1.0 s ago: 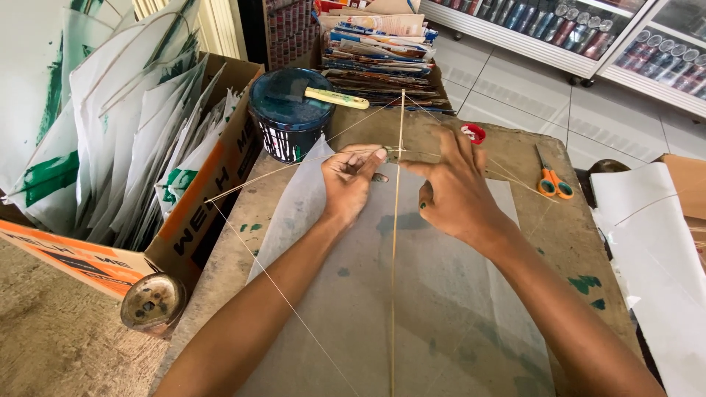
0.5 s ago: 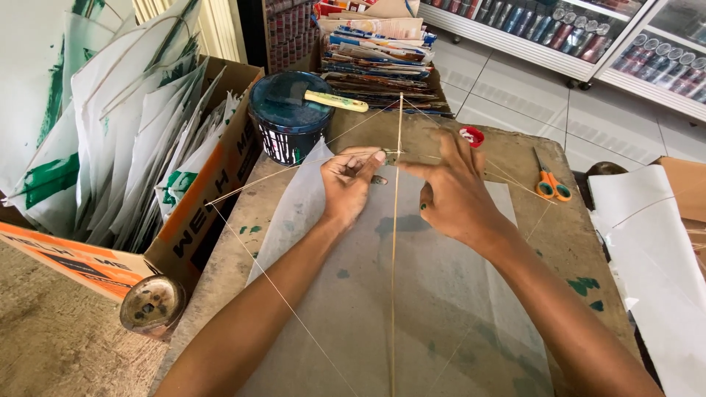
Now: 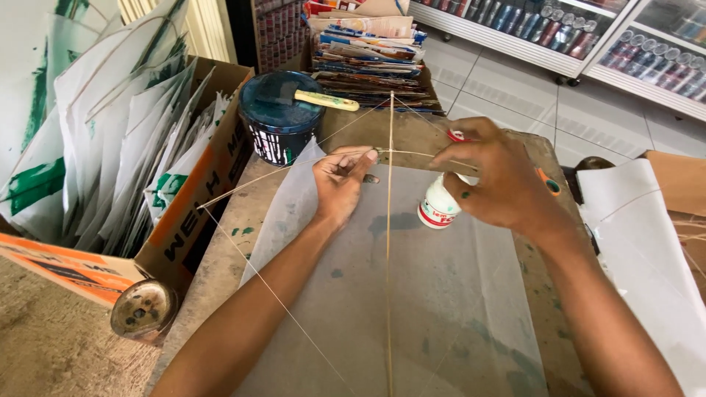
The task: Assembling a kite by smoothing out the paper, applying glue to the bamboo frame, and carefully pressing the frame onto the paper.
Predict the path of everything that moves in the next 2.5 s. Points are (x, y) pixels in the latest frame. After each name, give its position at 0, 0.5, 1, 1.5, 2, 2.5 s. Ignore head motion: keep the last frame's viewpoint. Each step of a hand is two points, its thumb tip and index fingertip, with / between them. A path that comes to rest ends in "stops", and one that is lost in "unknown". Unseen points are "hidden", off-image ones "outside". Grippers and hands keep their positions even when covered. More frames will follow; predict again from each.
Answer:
right hand: (449, 180)/(432, 165) (425, 229)/(434, 184) (430, 224)/(442, 198) (424, 224)/(442, 201) (448, 223)/(458, 177) (422, 206)/(393, 191)

